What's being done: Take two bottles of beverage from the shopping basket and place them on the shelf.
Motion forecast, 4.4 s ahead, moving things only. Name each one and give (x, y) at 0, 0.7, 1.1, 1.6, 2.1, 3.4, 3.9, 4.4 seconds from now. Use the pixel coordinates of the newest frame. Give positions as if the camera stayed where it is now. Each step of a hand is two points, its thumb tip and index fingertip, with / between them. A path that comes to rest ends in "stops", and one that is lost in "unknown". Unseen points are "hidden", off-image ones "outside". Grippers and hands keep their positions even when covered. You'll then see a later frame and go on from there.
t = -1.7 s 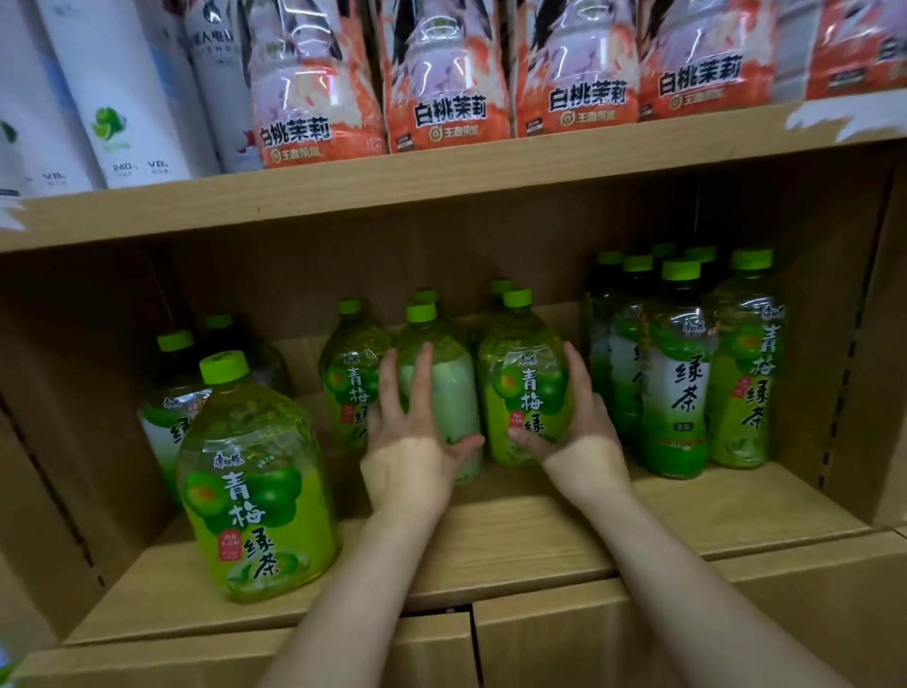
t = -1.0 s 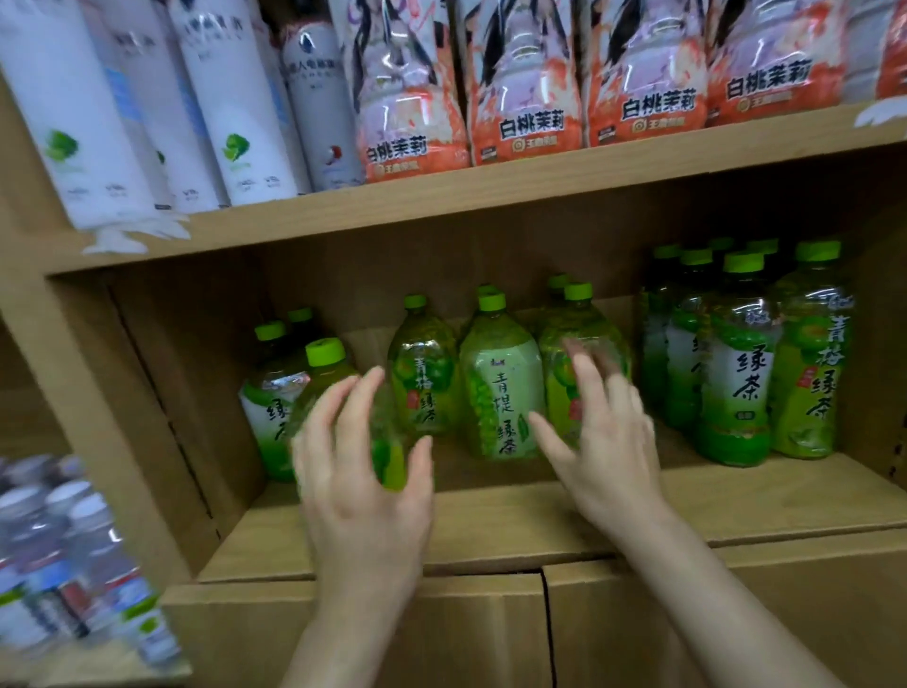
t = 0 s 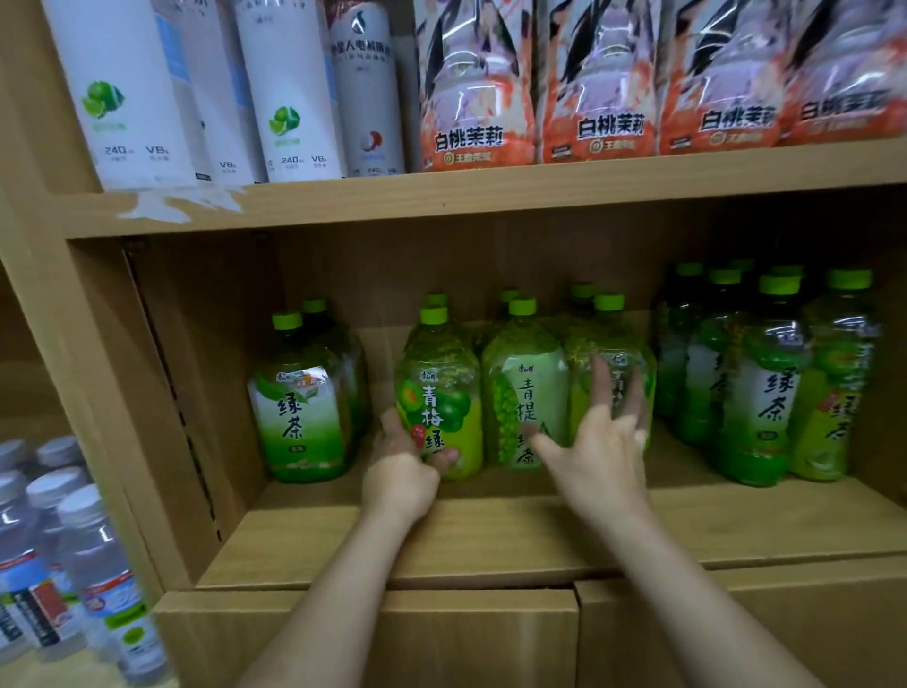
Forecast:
left hand: (455, 450)/(406, 416) (494, 418)/(479, 376) outside unknown
right hand: (522, 423)/(597, 349) (662, 453)/(658, 377) outside unknown

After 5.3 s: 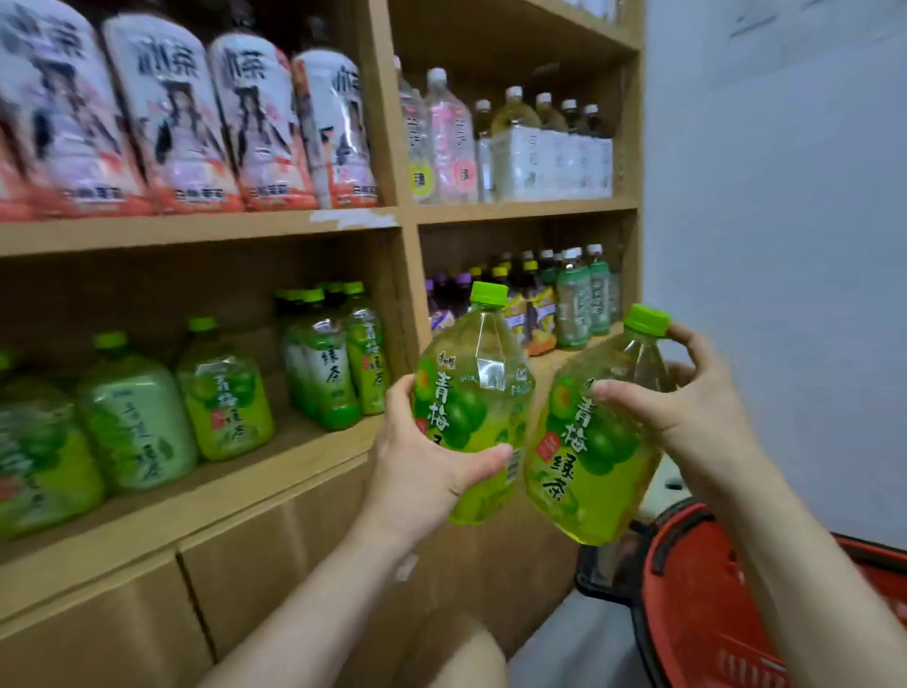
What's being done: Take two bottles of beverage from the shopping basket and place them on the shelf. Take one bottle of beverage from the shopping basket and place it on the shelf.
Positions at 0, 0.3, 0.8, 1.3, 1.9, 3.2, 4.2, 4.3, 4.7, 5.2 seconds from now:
green plum tea bottle: (472, 409) (291, 414) (167, 429) (155, 423) (143, 428) hidden hidden hidden hidden hidden
green plum tea bottle: (598, 433) (441, 424) (297, 411) (264, 404) (237, 398) (242, 409) stops
green plum tea bottle: outside outside outside outside outside outside outside outside (810, 634) (706, 487)
left hand: (509, 450)/(421, 367) (335, 435)/(227, 383) (222, 439)/(92, 438) (209, 452)/(116, 368) (196, 467)/(103, 393) (553, 510)/(576, 513) (816, 678)/outside (802, 680)/outside (836, 615)/(771, 581) (701, 447)/(662, 422)
right hand: (582, 398)/(633, 325) (412, 394)/(444, 323) (250, 386)/(287, 331) (247, 398)/(290, 346) (206, 435)/(263, 343) (669, 537)/(655, 523) outside outside (796, 657)/(831, 594) (759, 478)/(734, 468)

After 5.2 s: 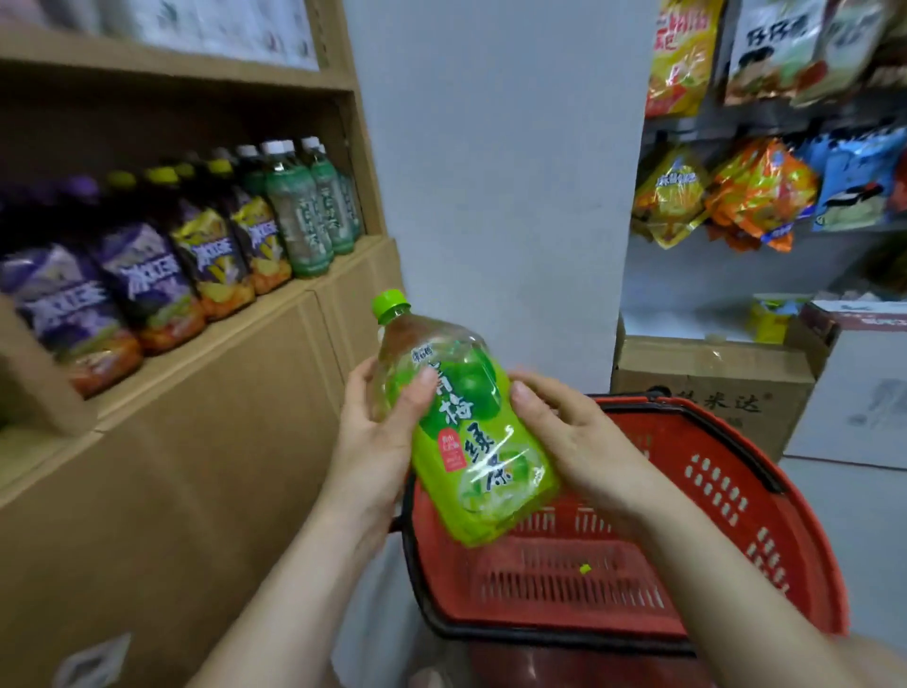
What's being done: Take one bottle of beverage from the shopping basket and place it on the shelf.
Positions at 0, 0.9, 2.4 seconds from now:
right hand: (510, 392)/(487, 384) outside outside

